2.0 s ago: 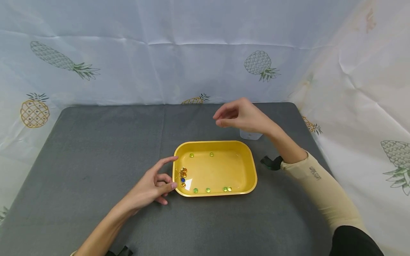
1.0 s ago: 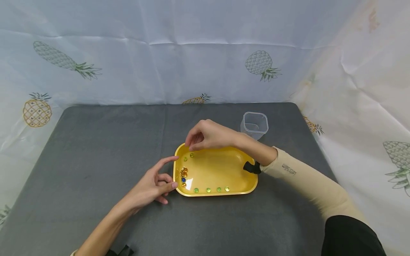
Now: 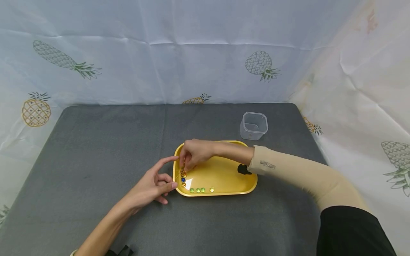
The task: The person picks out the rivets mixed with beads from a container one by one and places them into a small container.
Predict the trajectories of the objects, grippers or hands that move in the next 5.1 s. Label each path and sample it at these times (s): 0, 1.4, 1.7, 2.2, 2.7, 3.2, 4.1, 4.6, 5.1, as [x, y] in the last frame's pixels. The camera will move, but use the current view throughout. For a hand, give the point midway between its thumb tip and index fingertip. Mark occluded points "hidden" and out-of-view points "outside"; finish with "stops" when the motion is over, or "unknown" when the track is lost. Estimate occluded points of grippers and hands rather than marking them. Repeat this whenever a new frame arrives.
small gold rivet: hidden hidden hidden hidden hidden hidden hidden [185, 186] [187, 177]
right hand: [182, 171] [181, 186] [182, 187] [183, 188] [185, 188] [183, 190] [185, 189] [186, 186] [188, 177]

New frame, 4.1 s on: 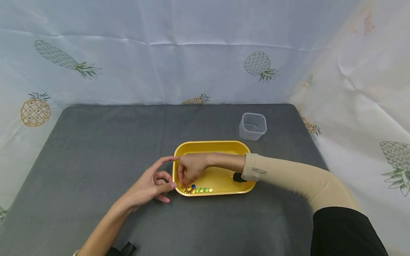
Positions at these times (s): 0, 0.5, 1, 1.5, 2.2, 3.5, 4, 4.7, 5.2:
small gold rivet: hidden [184, 185] [186, 176] [188, 168] [199, 153] [235, 125] [246, 121] [250, 118] [251, 119]
right hand: [184, 188] [185, 185] [187, 176] [190, 169] [202, 154] [240, 127] [250, 123] [254, 121] [255, 120]

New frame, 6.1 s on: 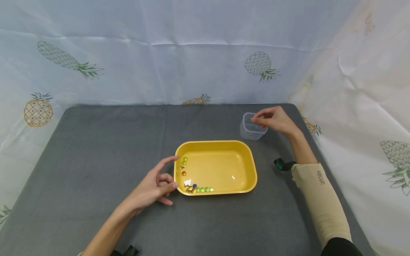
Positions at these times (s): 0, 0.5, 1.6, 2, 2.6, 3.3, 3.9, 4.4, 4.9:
right hand: [254, 120] [254, 121] [254, 121] [254, 121] [253, 120] [247, 119] [235, 121] [223, 125] [208, 131]

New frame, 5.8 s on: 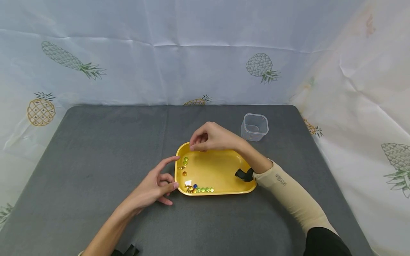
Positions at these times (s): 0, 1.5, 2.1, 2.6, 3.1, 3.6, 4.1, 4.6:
right hand: [190, 150] [182, 171] [182, 172] [182, 173] [182, 173] [182, 173] [183, 170] [184, 168]

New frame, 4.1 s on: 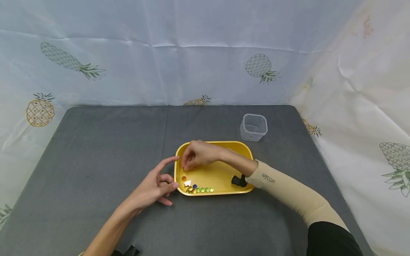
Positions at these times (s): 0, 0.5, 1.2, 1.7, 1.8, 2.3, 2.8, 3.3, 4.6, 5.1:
small gold rivet: hidden [184, 168] [187, 161] [190, 155] [191, 154] [197, 145] [204, 138] [216, 129] [234, 119] [239, 118]
right hand: [183, 171] [184, 168] [188, 161] [191, 155] [191, 153] [198, 145] [206, 139] [219, 129] [237, 119] [242, 118]

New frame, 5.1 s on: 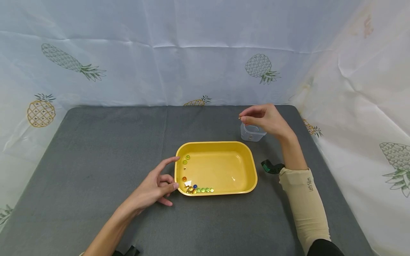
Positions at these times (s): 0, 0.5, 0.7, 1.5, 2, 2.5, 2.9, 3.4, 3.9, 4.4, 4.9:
small gold rivet: [240, 118] [245, 117] [246, 117] [251, 119] [250, 120] [250, 120] hidden hidden hidden hidden hidden
right hand: [242, 118] [248, 117] [249, 117] [253, 118] [253, 120] [253, 120] [253, 120] [253, 120] [251, 119] [247, 117] [237, 119]

